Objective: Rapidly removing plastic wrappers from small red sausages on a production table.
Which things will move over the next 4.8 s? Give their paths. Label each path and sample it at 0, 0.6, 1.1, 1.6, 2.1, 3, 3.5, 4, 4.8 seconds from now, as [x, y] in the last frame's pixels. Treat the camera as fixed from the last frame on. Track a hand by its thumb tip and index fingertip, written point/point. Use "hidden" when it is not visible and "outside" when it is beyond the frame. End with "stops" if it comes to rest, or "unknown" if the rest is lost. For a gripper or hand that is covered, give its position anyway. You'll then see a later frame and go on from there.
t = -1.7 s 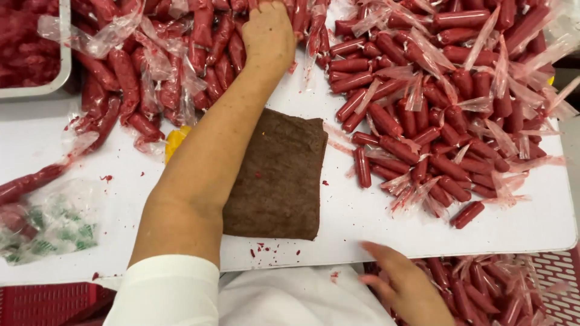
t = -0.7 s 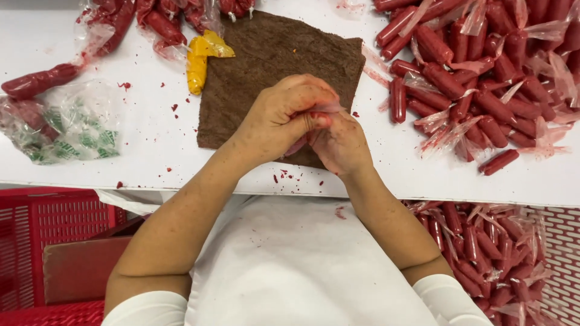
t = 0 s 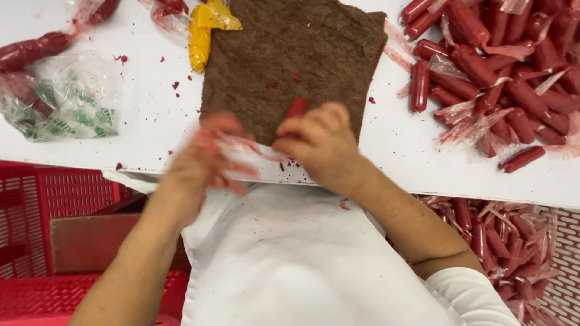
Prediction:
red sausage in clear plastic casing: [295, 112] [282, 133] [286, 177] [274, 129] [295, 92] [311, 109] [319, 118] hidden hidden
left hand: [217, 148]/[240, 131] [242, 163]/[272, 180] [266, 218]/[273, 220] [308, 140]/[304, 158] [311, 134]/[317, 133] [316, 145]/[307, 133] [315, 114]/[322, 113] outside [339, 135]/[336, 49]
right hand: [278, 150]/[278, 149] [271, 165]/[273, 160] [292, 210]/[286, 215] [313, 125]/[315, 123] [338, 128]/[315, 135] [316, 138]/[304, 131] [304, 120]/[321, 108] [447, 214]/[443, 202] [353, 79]/[338, 96]

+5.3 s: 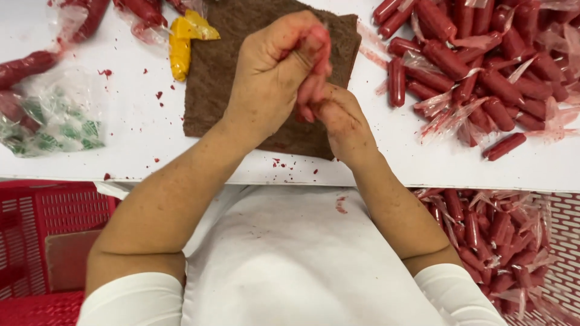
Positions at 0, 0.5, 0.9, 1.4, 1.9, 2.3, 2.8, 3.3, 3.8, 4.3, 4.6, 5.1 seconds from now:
red sausage in clear plastic casing: [304, 100] [297, 102] [291, 104] [291, 157] [273, 140] [284, 132] [296, 123] [306, 116] hidden hidden hidden hidden
red sausage in clear plastic casing: hidden hidden hidden hidden hidden hidden hidden hidden hidden outside [287, 74] hidden
left hand: [327, 40]/[330, 60] [380, 37]/[380, 56] [192, 151]/[183, 104] [280, 210]/[278, 218] [294, 136]/[299, 153] [299, 126]/[292, 141] [318, 152]/[291, 130] [316, 158]/[310, 151] [340, 147]/[347, 143] outside [340, 13]/[335, 37] [283, 77]/[298, 60]
right hand: [318, 110]/[313, 121] [309, 118]/[305, 133] [277, 141]/[270, 138] [292, 189]/[284, 197] [304, 124]/[303, 130] [315, 121]/[308, 127] [310, 132]/[298, 139] [310, 105]/[314, 98] [328, 134]/[320, 112] [429, 230]/[437, 193] [369, 89]/[373, 16] [287, 87]/[278, 97]

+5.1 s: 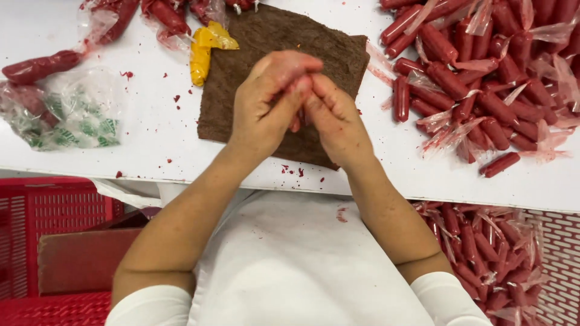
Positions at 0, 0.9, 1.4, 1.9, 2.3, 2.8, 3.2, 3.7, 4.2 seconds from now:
red sausage in clear plastic casing: hidden hidden [301, 102] [299, 136] [271, 138] [215, 116] [101, 155] [161, 154] [283, 48]
left hand: [303, 81]/[317, 67] [297, 39]/[293, 72] [304, 111]/[294, 89] [307, 143]/[298, 136] [294, 156]/[288, 103] [234, 143]/[249, 82] [145, 153]/[155, 132] [184, 99]/[185, 94] [285, 122]/[279, 67]
right hand: [304, 92]/[292, 102] [298, 135]/[298, 141] [316, 96]/[291, 70] [307, 134]/[307, 110] [273, 137]/[285, 125] [230, 84]/[236, 81] outside [164, 70]/[149, 53] [293, 109]/[290, 129]

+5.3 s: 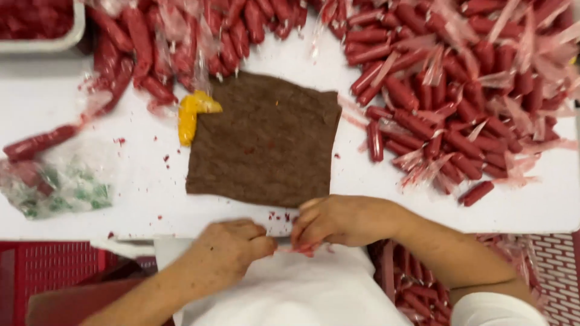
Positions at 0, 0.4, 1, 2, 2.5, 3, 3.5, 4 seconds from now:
red sausage in clear plastic casing: hidden hidden hidden hidden hidden [218, 14] [289, 141] [277, 173]
left hand: [264, 250]/[272, 253] [306, 196]/[306, 199] [307, 222]/[297, 188] [306, 193]/[304, 199] [232, 0]/[247, 2] [235, 51]/[229, 43] [294, 136]/[300, 107] [288, 179]/[281, 179]
right hand: [307, 243]/[307, 252] [304, 176]/[308, 180] [302, 191]/[300, 198] [293, 194]/[292, 188] [436, 277]/[449, 248] [283, 181]/[271, 159] [334, 129]/[319, 101] [360, 144]/[363, 107]

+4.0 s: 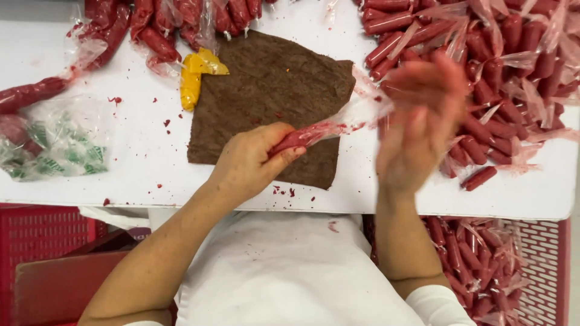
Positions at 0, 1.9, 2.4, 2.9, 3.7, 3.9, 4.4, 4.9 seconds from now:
red sausage in clear plastic casing: [290, 142] [97, 218] hidden hidden hidden [273, 160] [292, 249] [259, 121]
left hand: [302, 149]/[293, 149] [120, 244]/[157, 203] [238, 167]/[226, 128] [315, 115]/[326, 96] [196, 158]/[192, 126] [260, 203]/[268, 211] [288, 225]/[293, 223] [288, 151]/[289, 161]
right hand: [393, 109]/[400, 68] outside [250, 122]/[254, 147] [301, 130]/[286, 125] [284, 163]/[274, 169] [260, 198]/[255, 188] [319, 240]/[320, 242] [287, 139]/[281, 141]

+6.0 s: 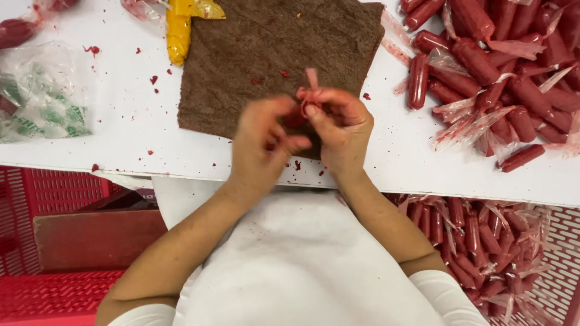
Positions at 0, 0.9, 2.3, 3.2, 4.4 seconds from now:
red sausage in clear plastic casing: hidden hidden [282, 143] [145, 186] [281, 171]
left hand: [316, 143]/[304, 105] outside [298, 156]/[277, 148] [179, 195]/[201, 161] [273, 80]/[292, 98]
right hand: [306, 107]/[318, 98] [454, 233]/[471, 209] [321, 122]/[314, 138] [214, 147]/[193, 86] [333, 115]/[321, 127]

